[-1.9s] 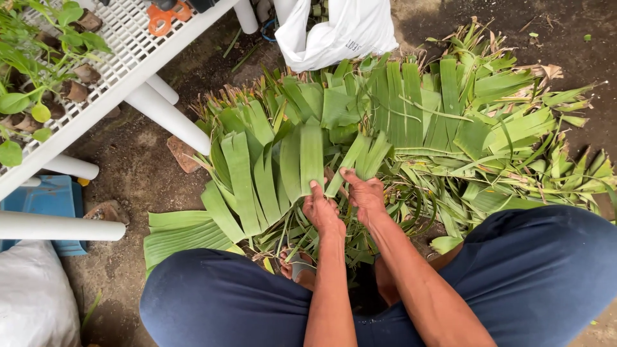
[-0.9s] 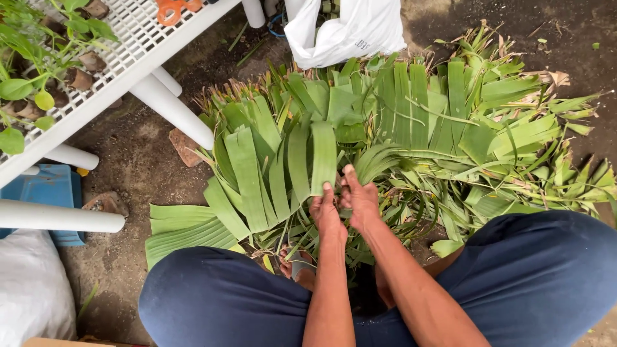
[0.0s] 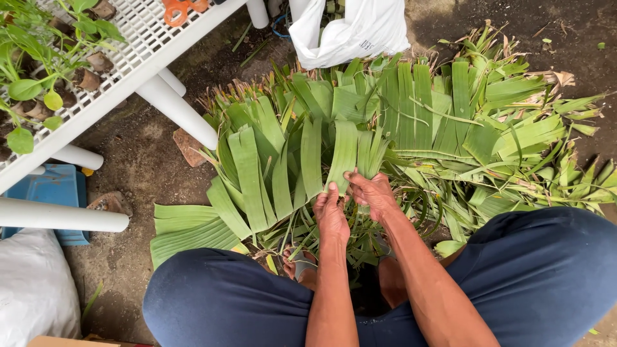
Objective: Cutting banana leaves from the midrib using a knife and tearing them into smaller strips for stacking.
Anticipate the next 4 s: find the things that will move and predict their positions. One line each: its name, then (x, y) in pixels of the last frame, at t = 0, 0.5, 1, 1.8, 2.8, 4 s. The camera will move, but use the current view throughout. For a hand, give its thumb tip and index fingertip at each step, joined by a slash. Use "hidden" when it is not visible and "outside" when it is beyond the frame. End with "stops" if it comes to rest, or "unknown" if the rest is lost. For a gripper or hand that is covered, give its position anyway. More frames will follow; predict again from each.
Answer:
bundle of banana leaf strips: (371, 154) (372, 153) (372, 152) (449, 93) (380, 159) (362, 160)
left hand: (332, 185)/(334, 185) (334, 186)/(335, 186) (336, 186)/(335, 184) (325, 187)/(328, 189) (328, 184)/(331, 194) (326, 194)/(330, 202)
right hand: (349, 179)/(350, 173) (350, 179)/(351, 169) (350, 180)/(351, 168) (424, 99)/(431, 96) (356, 165)/(361, 169) (336, 184)/(339, 187)

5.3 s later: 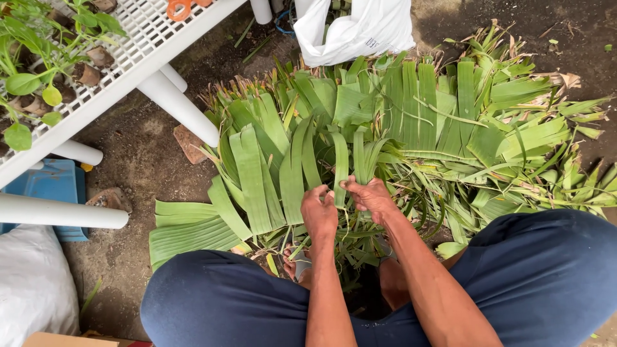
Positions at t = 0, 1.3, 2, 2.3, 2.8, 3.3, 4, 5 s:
bundle of banana leaf strips: (366, 158) (364, 158) (370, 155) (380, 148) (413, 146) (387, 167) (375, 161) (376, 161)
left hand: (328, 195)/(325, 189) (326, 199)/(326, 196) (330, 198)/(329, 202) (332, 206)/(332, 205) (329, 217)/(326, 217) (330, 200)/(331, 204) (339, 194)/(336, 197) (343, 194)/(341, 196)
right hand: (342, 186)/(351, 190) (342, 187)/(348, 191) (347, 182)/(349, 185) (351, 171)/(355, 166) (390, 157)/(383, 168) (362, 178)/(355, 190) (345, 191)/(351, 197) (350, 191)/(353, 192)

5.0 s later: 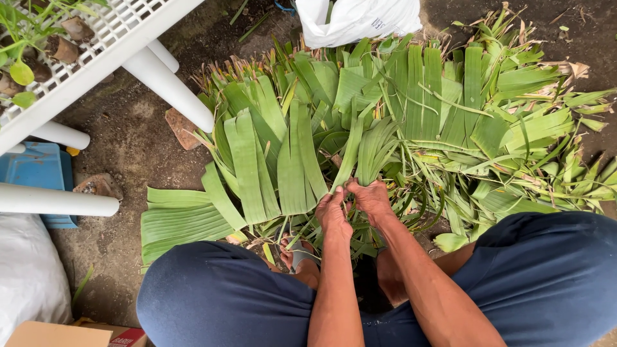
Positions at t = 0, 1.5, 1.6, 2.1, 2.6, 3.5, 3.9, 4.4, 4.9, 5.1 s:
bundle of banana leaf strips: (375, 154) (485, 113) (411, 150) (392, 147) (388, 154) (396, 143) (384, 152) (388, 156) (371, 151) (369, 149)
left hand: (341, 187)/(338, 189) (327, 184)/(331, 192) (333, 184)/(336, 190) (314, 185)/(325, 181) (315, 186)/(327, 181) (329, 190)/(334, 197) (308, 184)/(322, 185) (310, 190)/(319, 189) (315, 183)/(321, 180) (319, 180)/(323, 177)
right hand: (348, 185)/(351, 186) (412, 136)/(409, 142) (371, 155)/(371, 165) (363, 165)/(364, 180) (353, 166)/(355, 180) (371, 149)/(371, 156) (360, 158)/(360, 162) (369, 160)/(362, 176) (345, 175)/(348, 178) (343, 175)/(348, 175)

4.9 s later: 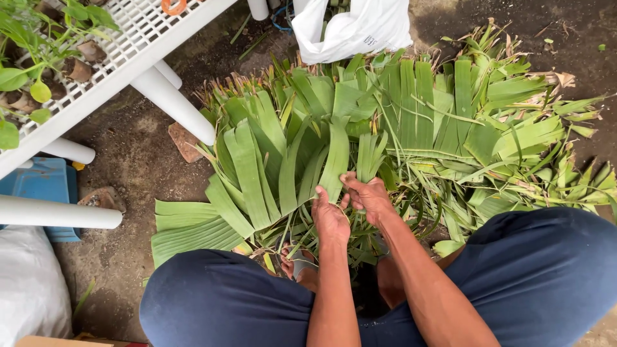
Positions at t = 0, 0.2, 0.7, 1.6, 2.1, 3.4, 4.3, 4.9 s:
split banana leaf section: (266, 178) (265, 177) (265, 175) (267, 179) (266, 176) (269, 176) (277, 170) (281, 168)
bundle of banana leaf strips: (369, 157) (367, 155) (369, 152) (391, 135) (467, 153) (405, 156) (391, 139) (479, 149)
left hand: (316, 189)/(321, 186) (320, 186)/(323, 183) (330, 185)/(327, 180) (328, 189)/(329, 187) (316, 190)/(318, 189) (337, 200)/(341, 209) (339, 187)/(344, 185) (336, 201)/(333, 198)
right hand: (344, 180)/(348, 184) (343, 180)/(348, 180) (345, 177)/(348, 178) (370, 148)/(373, 145) (414, 142)/(402, 151) (391, 164)/(386, 161) (367, 157)/(370, 158) (445, 148)/(437, 152)

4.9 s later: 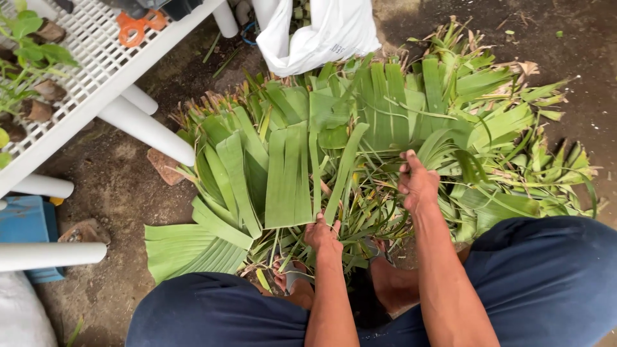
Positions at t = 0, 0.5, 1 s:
split banana leaf section: (258, 188) (268, 188) (271, 186)
bundle of banana leaf strips: (442, 150) (419, 161) (408, 158)
left hand: (317, 214)/(314, 212) (328, 209)/(325, 208) (330, 205)/(328, 205)
right hand: (410, 153)/(403, 158) (391, 176)/(382, 184) (379, 182)/(373, 188)

